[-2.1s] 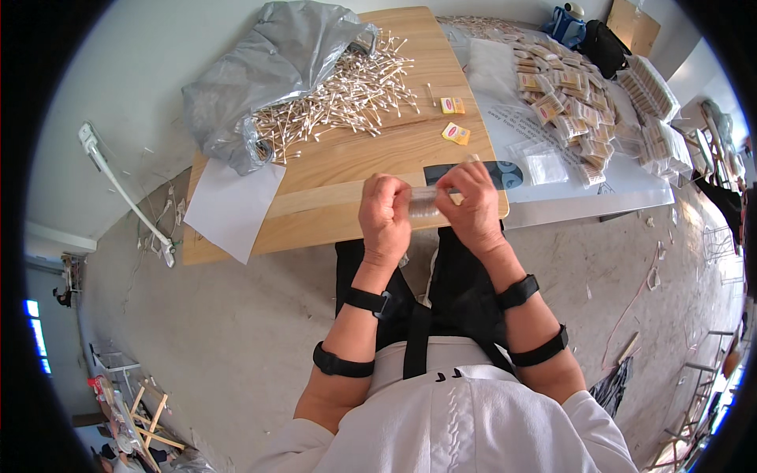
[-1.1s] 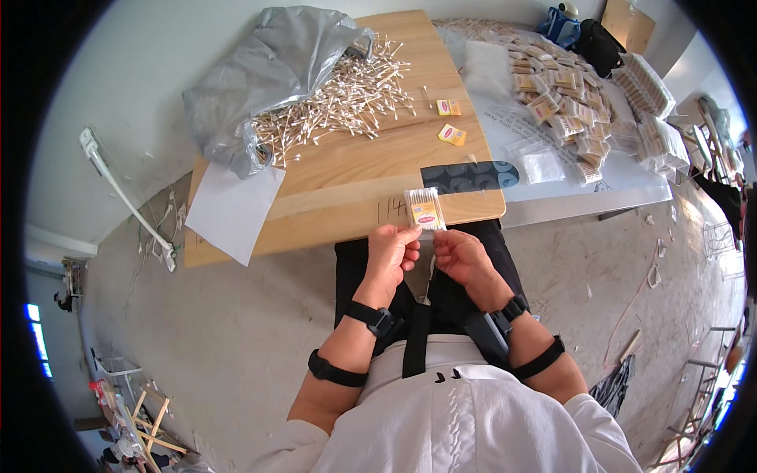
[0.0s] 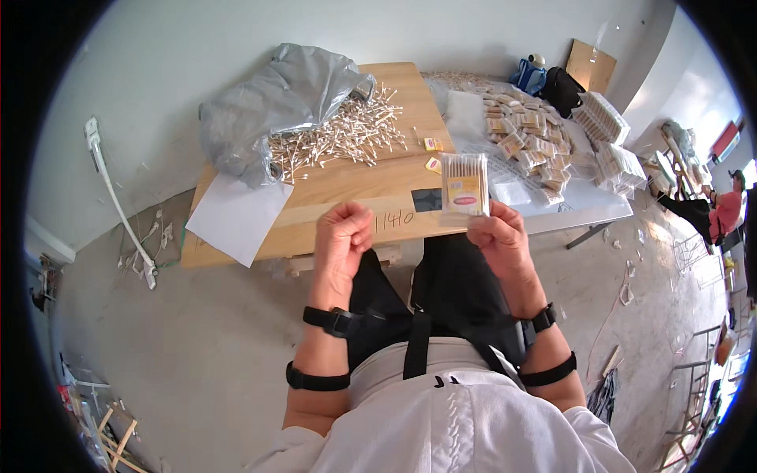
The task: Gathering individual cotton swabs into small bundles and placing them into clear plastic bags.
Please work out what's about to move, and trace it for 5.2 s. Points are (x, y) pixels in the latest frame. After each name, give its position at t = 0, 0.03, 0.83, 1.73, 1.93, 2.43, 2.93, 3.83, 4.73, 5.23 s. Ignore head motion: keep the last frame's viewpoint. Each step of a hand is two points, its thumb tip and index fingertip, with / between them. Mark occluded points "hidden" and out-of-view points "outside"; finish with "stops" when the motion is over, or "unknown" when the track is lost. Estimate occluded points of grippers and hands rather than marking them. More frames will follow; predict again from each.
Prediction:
filled clear packet of cotton swabs: (465, 187) (462, 188) (435, 237) (430, 215) (431, 227) (420, 208) (423, 205) (419, 206) (423, 209) (423, 212)
left hand: (384, 213)/(379, 218) (379, 209)/(377, 210) (461, 246)/(451, 225) (424, 222)/(427, 188) (420, 234)/(433, 213) (416, 201)/(417, 194) (416, 197)/(416, 194) (413, 210)/(413, 200) (408, 213)/(409, 206) (413, 226)/(406, 221)
right hand: (466, 224)/(468, 228) (469, 225)/(472, 228) (437, 243)/(442, 239) (449, 231)/(454, 237) (440, 227)/(442, 232) (425, 202)/(425, 197) (428, 195)/(431, 195) (428, 210)/(428, 199) (449, 203)/(444, 218) (437, 229)/(437, 233)

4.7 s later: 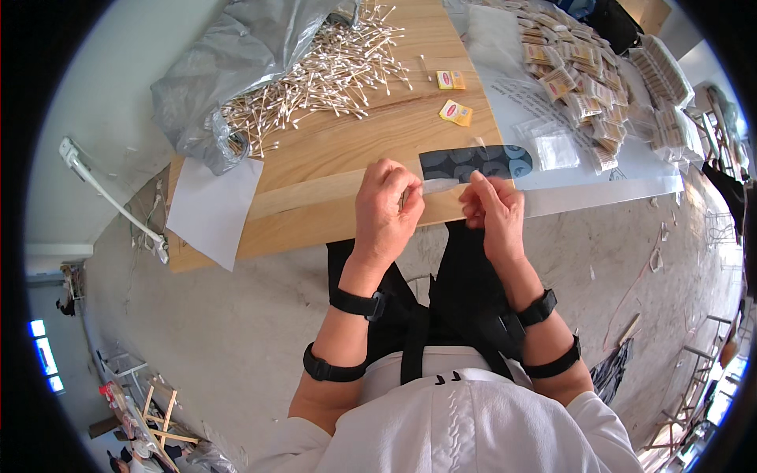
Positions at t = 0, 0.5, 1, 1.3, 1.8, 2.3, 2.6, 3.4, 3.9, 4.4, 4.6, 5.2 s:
filled clear packet of cotton swabs: (435, 187) (435, 191) (443, 226) (443, 207) (464, 210) (574, 150) (601, 93) (601, 93) hidden hidden hidden hidden
clear plastic zip bag: hidden hidden hidden hidden hidden hidden (558, 151) (570, 152) (523, 169) (503, 188) (494, 184) (503, 220)
left hand: (414, 192)/(414, 186) (419, 217)/(410, 208) (461, 240)/(454, 216) (453, 232)/(448, 210) (449, 245)/(443, 241) (417, 193)/(409, 197) (415, 194)/(408, 198) (418, 191)/(411, 195) (503, 181)/(495, 189) (495, 198)/(491, 206) (494, 204)/(491, 210) (489, 202)/(486, 215)
right hand: (472, 177)/(466, 196) (454, 216)/(454, 221) (443, 230)/(442, 225) (446, 226)/(441, 220) (475, 244)/(466, 242) (578, 167)/(576, 173) (600, 105)/(597, 110) (561, 158)/(562, 161) (526, 178)/(522, 182) (502, 194)/(494, 201) (504, 198)/(493, 207) (503, 210)/(497, 218)

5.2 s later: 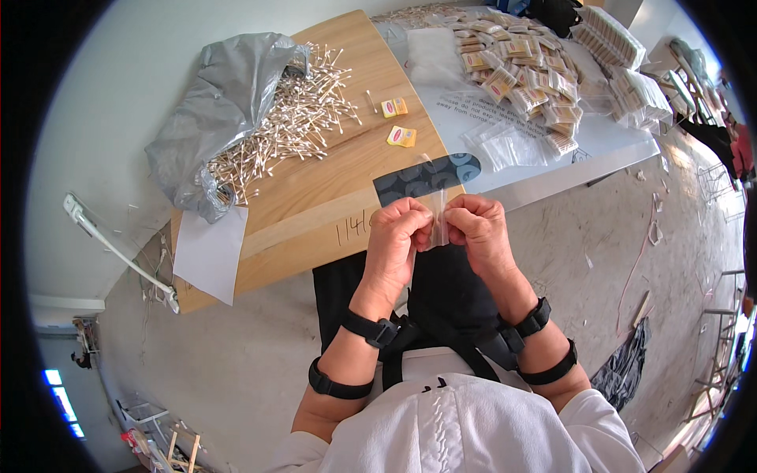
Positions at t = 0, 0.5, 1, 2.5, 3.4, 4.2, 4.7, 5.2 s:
clear plastic zip bag: (436, 220) (435, 227) (439, 223) (487, 152) (463, 175) (463, 170) stops
left hand: (431, 208)/(429, 221) (429, 207)/(423, 222) (430, 207)/(431, 207) (475, 143)/(474, 140) (454, 154)/(453, 151) (432, 165)/(432, 160) (310, 170)/(298, 148) (322, 225)/(299, 199)
right hand: (448, 213)/(443, 221) (443, 222)/(442, 231) (447, 216)/(450, 228) (492, 157)/(485, 165) (463, 175)/(466, 188) (458, 187)/(465, 193) (465, 199)/(469, 201) (357, 198)/(363, 174)

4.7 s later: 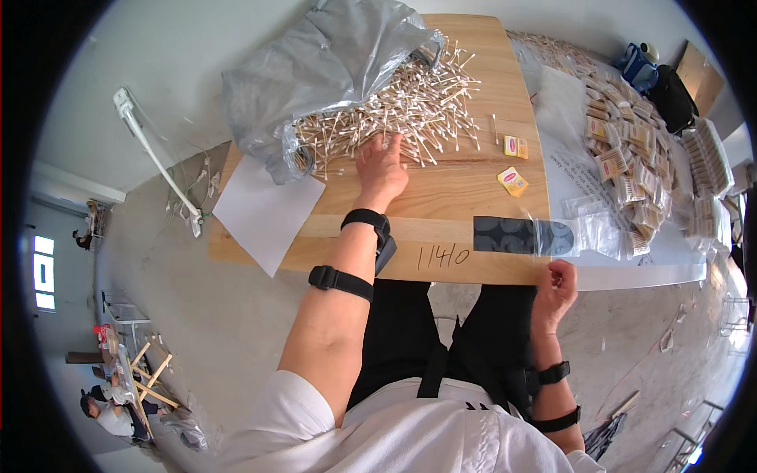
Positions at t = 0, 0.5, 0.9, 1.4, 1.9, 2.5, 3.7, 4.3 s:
small bundle of cotton swabs: hidden (434, 204) (427, 207) (436, 220) (431, 218) (429, 212) (426, 225) (431, 226)
left hand: (403, 167)/(398, 138) (400, 232)/(388, 198) (393, 226)/(385, 201) (388, 217)/(390, 208) (436, 245)/(416, 199) (415, 243)/(411, 231) (433, 235)/(421, 215) (433, 235)/(422, 215)
right hand: (545, 265)/(547, 268) (446, 220)/(461, 198) (439, 221)/(447, 205) (451, 230)/(454, 227) (449, 227)/(452, 224) (446, 221)/(449, 219) (433, 192)/(441, 192) (463, 191)/(464, 195)

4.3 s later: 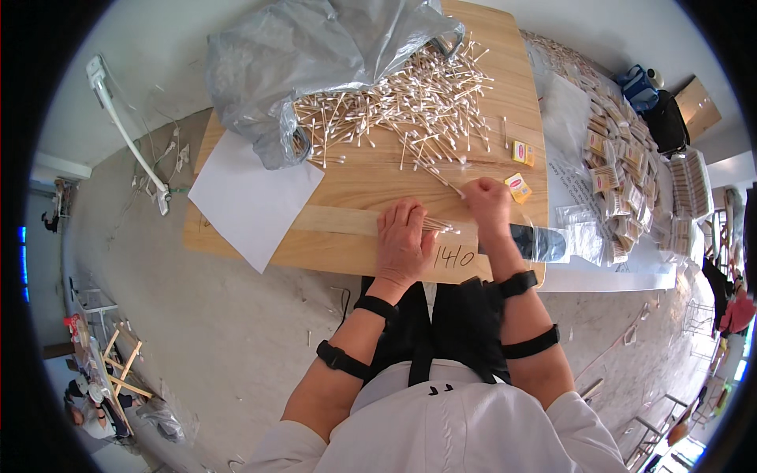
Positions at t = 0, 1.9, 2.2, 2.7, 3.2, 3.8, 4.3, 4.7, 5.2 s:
small bundle of cotton swabs: (433, 225) (436, 221) (433, 221) (435, 222) (432, 217) (458, 220) (454, 216) (453, 215) (460, 216)
left hand: (435, 234)/(425, 212) (433, 233)/(430, 203) (432, 235)/(429, 208) (432, 236)/(431, 207) (440, 238)/(432, 203) (463, 231)/(445, 190) (445, 198)/(432, 173) (452, 243)/(447, 194) (466, 235)/(452, 191)
right hand: (465, 189)/(465, 194) (439, 196)/(444, 195) (419, 166)/(429, 161) (439, 175)/(443, 180) (452, 208)/(454, 203) (490, 219)/(489, 203) (478, 205)/(473, 189) (484, 215)/(486, 196) (498, 211)/(493, 194)

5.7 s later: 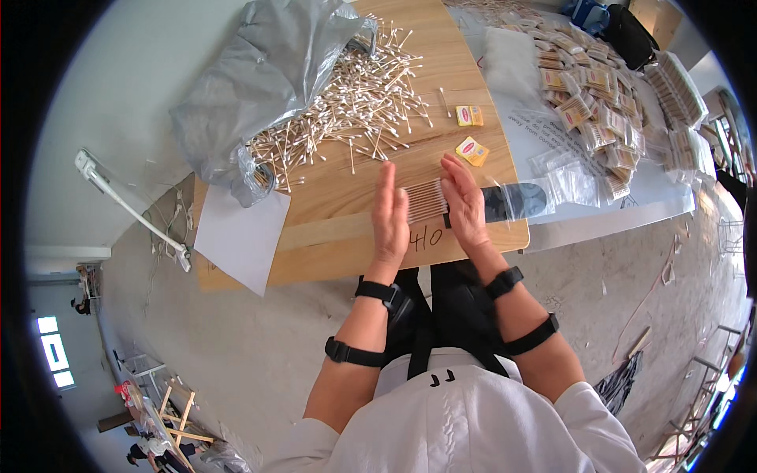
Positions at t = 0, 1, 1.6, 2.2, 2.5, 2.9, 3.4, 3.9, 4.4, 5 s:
clear plastic zip bag: (525, 200) (521, 194) (525, 195) (510, 199) stops
small bundle of cotton swabs: (425, 201) (473, 208) (494, 201) (492, 203) (501, 201) stops
yellow label card: (472, 151) (472, 151) (472, 151) (472, 151) (472, 151) (472, 151) (450, 152) (436, 163) (487, 196) (499, 207)
left hand: (400, 189)/(388, 166) (474, 249)/(465, 201) (499, 240)/(494, 193) (491, 235)/(467, 191) (503, 229)/(475, 183) (481, 187)/(463, 157) (443, 153)/(430, 149) (418, 158)/(421, 156) (470, 192)/(467, 198) (485, 203)/(475, 208)
right hand: (447, 179)/(446, 161) (507, 208)/(514, 204) (507, 202)/(512, 206) (529, 186)/(522, 190) (525, 187)/(519, 190) (524, 188)/(517, 191) stops

